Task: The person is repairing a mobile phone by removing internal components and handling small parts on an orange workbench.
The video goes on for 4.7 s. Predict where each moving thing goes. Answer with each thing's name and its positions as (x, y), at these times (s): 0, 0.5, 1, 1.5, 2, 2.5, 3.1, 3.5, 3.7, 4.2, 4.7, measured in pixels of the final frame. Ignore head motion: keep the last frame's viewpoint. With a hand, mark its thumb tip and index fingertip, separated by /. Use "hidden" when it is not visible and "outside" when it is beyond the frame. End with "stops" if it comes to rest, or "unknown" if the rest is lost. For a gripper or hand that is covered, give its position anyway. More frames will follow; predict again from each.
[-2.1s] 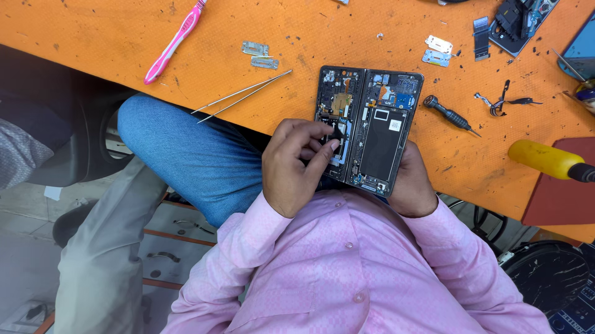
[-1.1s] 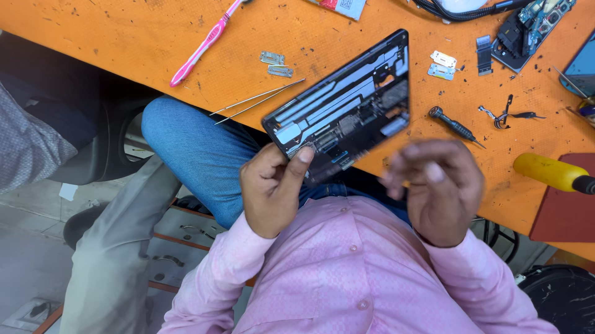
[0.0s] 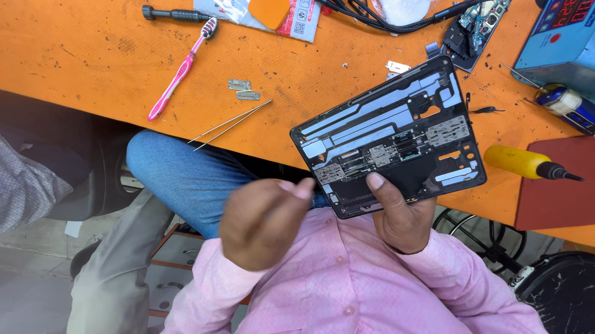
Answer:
opened foldable phone frame: (389, 139) (397, 150) (403, 171) (399, 175) (398, 172) (388, 153) (349, 161) (342, 165) (350, 165) stops
left hand: (310, 188)/(308, 189) (332, 192)/(349, 183) (350, 191)/(343, 192) (345, 185)/(343, 185) (342, 182)/(345, 181) (325, 189)/(337, 167) (332, 196)/(304, 147) (329, 198)/(309, 168) (327, 203)/(315, 177) (331, 204)/(320, 172) (330, 206)/(317, 178)
right hand: (375, 180)/(386, 151) (373, 189)/(376, 170) (372, 194)/(386, 171) (371, 198)/(380, 169) (370, 196)/(370, 176) (366, 188)/(372, 165) (358, 190)/(344, 153) (357, 192)/(341, 158) (363, 197)/(346, 159) (359, 203)/(344, 156) (361, 208)/(348, 169)

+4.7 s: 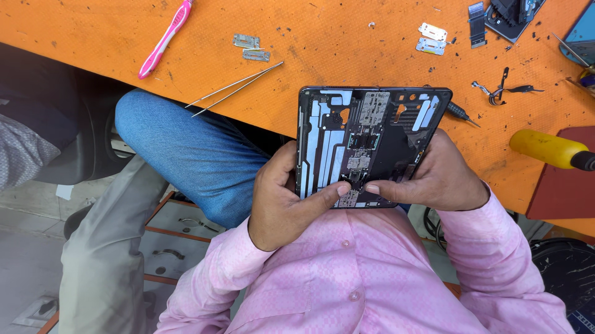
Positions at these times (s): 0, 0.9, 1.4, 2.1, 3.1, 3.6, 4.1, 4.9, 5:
opened foldable phone frame: (366, 147) (359, 128) (353, 121) (350, 115) (300, 200) (349, 118) (350, 112) stops
left hand: (342, 188)/(330, 156) (340, 171)/(329, 147) (334, 158)/(328, 148) (323, 143)/(312, 125) (287, 215)/(277, 206) (328, 138)/(302, 106) (344, 146)/(335, 133) (358, 147)/(359, 137) (357, 147)/(357, 137)
right hand: (374, 191)/(363, 148) (370, 160)/(379, 108) (352, 161)/(354, 142) (354, 156)/(356, 140) (310, 226)/(308, 212) (372, 137)/(364, 129) (379, 131)/(370, 129) (374, 137)/(370, 137) (374, 137)/(370, 138)

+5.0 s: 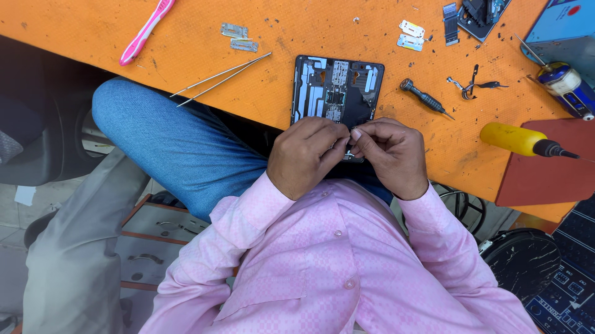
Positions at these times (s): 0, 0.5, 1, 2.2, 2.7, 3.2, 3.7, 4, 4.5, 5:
opened foldable phone frame: (336, 105) (336, 105) (336, 105) (336, 105) (336, 111) (376, 118) (397, 117) (401, 118) (404, 122) (405, 126)
left hand: (342, 142)/(342, 131) (299, 123)/(293, 111) (340, 147)/(336, 133) (266, 128)/(250, 124) (298, 154)/(290, 131) (315, 166)/(294, 126) (356, 168)/(353, 155) (348, 171)/(350, 160) (354, 178)/(354, 165) (355, 173)/(353, 162)
right hand: (357, 134)/(353, 135) (364, 131)/(359, 134) (361, 133)/(358, 135) (357, 142)/(354, 135) (369, 144)/(384, 111) (375, 151)/(368, 129) (371, 167)/(378, 140) (368, 171)/(380, 139) (365, 176)/(373, 148) (365, 181)/(375, 154)

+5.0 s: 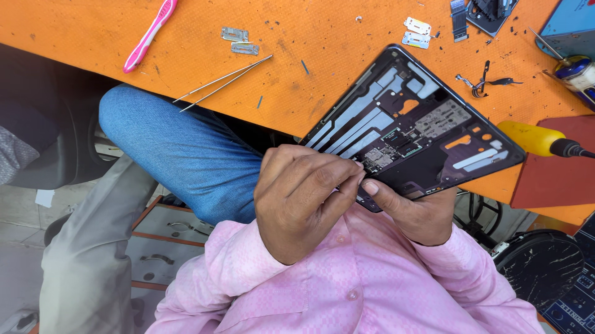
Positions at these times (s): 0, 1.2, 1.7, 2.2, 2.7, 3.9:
opened foldable phone frame: (409, 128) (412, 120) (430, 121) (429, 114) (449, 132) (460, 172)
left hand: (357, 176)/(354, 166) (349, 173)/(336, 143) (357, 166)/(364, 146) (368, 176)/(364, 150) (375, 177)/(374, 153) (385, 185)/(384, 171)
right hand: (369, 183)/(379, 155) (385, 171)/(404, 123) (386, 168)/(411, 136) (390, 165)/(405, 136) (397, 170)/(434, 133) (396, 180)/(445, 149)

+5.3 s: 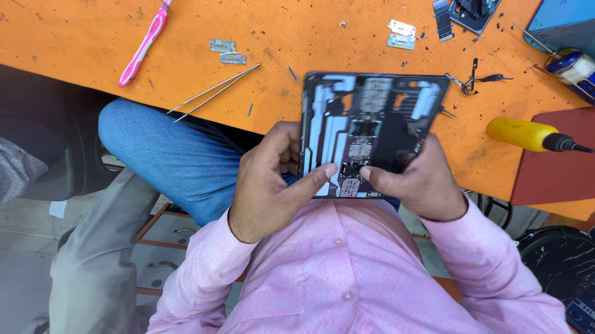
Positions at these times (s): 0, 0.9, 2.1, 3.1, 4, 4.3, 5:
opened foldable phone frame: (367, 135) (327, 155) (337, 165) (324, 144) (324, 116) (323, 114) (334, 115)
dark precision screwdriver with fine tip: (419, 99) (419, 99) (419, 99) (419, 99) (443, 93) (449, 91) (449, 99)
left hand: (329, 170)/(314, 142) (334, 197)/(330, 165) (338, 198)/(340, 184) (333, 182)/(280, 137) (338, 161)/(342, 135) (344, 161)/(340, 132) (346, 157)/(337, 130)
right hand: (365, 173)/(359, 138) (359, 183)/(362, 128) (356, 191)/(387, 151) (352, 169)/(364, 118) (354, 129)/(347, 81) (352, 128)/(347, 80) (348, 136)/(347, 123)

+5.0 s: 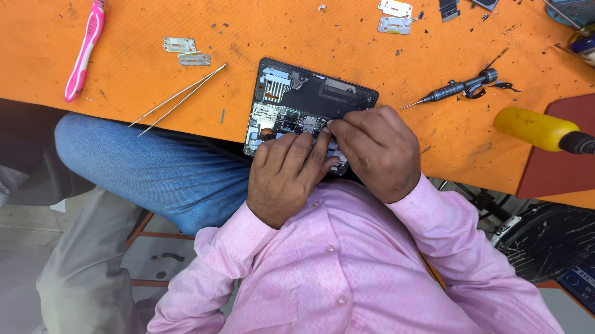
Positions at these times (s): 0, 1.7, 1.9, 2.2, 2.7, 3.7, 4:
small white metal plate: (395, 7) hidden (389, 14) (369, 55) (340, 112) (354, 74) (372, 9)
right hand: (338, 136)/(335, 124) (347, 149)/(335, 125) stops

